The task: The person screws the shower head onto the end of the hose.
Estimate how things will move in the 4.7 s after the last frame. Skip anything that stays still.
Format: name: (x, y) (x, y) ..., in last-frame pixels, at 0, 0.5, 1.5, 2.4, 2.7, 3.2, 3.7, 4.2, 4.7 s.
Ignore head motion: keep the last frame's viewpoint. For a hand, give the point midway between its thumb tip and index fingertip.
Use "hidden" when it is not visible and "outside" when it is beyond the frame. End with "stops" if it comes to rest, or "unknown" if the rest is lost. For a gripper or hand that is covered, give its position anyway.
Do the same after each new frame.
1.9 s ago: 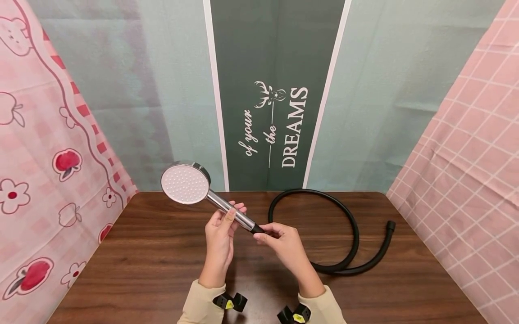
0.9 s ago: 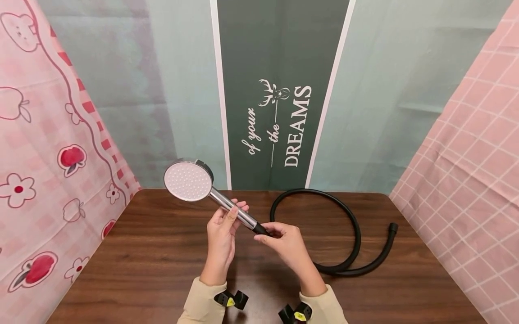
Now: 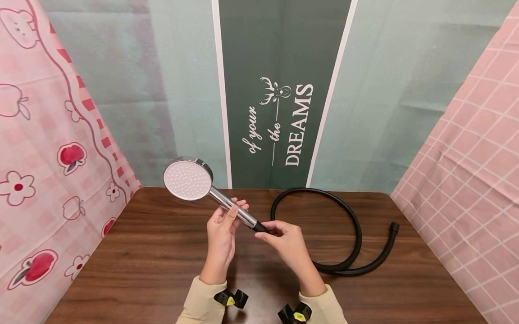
chrome shower head: (210, 190) (211, 189) (212, 189) (212, 184) (213, 184) (213, 186) (214, 193) (218, 201) (219, 206)
right hand: (262, 234) (263, 233) (262, 232) (254, 223) (254, 222) (252, 221) (251, 225) (251, 228) (252, 230)

